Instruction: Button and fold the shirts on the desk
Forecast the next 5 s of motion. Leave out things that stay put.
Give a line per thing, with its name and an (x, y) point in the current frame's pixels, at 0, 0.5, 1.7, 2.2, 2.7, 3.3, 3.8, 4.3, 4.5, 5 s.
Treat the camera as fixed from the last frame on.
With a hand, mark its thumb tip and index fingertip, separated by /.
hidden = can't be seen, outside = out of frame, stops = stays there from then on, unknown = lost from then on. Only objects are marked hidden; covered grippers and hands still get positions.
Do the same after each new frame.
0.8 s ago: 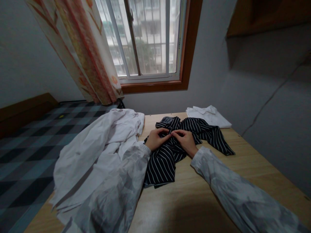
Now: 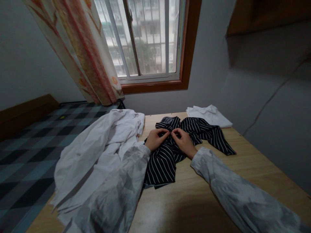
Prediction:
black shirt with white stripes: (175, 143) (175, 143) (175, 144) (175, 144) (175, 143) (175, 140) (176, 139) (175, 137) (175, 135) (174, 126)
left hand: (170, 133)/(170, 132) (169, 134)/(170, 133) (169, 133)/(169, 132) (168, 132)/(168, 131) (169, 133)/(168, 133) (162, 131)/(155, 123) (168, 124)/(166, 128) (162, 122)/(158, 122) (152, 125)/(148, 120) (135, 104)/(131, 107)
right hand: (172, 133)/(171, 134) (172, 134)/(170, 135) (171, 136)/(169, 134) (171, 134)/(171, 134) (174, 130)/(173, 134) (192, 127)/(194, 124) (194, 120)/(195, 120) (199, 118)/(199, 118) (203, 114)/(203, 115) (208, 106)/(210, 103)

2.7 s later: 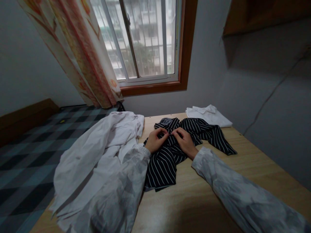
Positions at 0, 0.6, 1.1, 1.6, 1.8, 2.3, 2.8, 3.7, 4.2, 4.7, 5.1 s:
black shirt with white stripes: (175, 144) (175, 141) (176, 140) (175, 138) (175, 136) (174, 127) (174, 131) (173, 134) stops
left hand: (169, 134)/(168, 135) (162, 132)/(154, 125) (168, 125)/(166, 129) (161, 124)/(158, 124) (152, 127)/(148, 122) (134, 106)/(130, 109) (136, 109)/(131, 106) (164, 131)/(163, 131) (166, 136)/(163, 134) (163, 138)/(167, 133) (165, 139)/(169, 135)
right hand: (174, 131)/(173, 135) (192, 128)/(194, 124) (194, 120)/(195, 120) (199, 119)/(198, 119) (202, 114)/(202, 115) (207, 107)/(209, 103) (207, 108)/(207, 101) (173, 134)/(174, 134) (173, 132)/(174, 133) (173, 134)/(171, 133) (172, 133)/(170, 131)

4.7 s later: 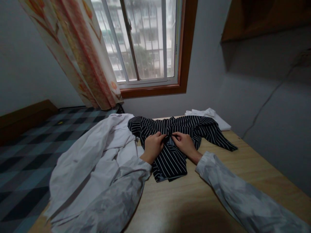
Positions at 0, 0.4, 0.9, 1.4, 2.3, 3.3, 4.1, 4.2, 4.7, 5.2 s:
left hand: (163, 141)/(166, 136) (164, 142)/(168, 138) (165, 138)/(166, 136) (166, 141)/(166, 139) (169, 137)/(167, 138) stops

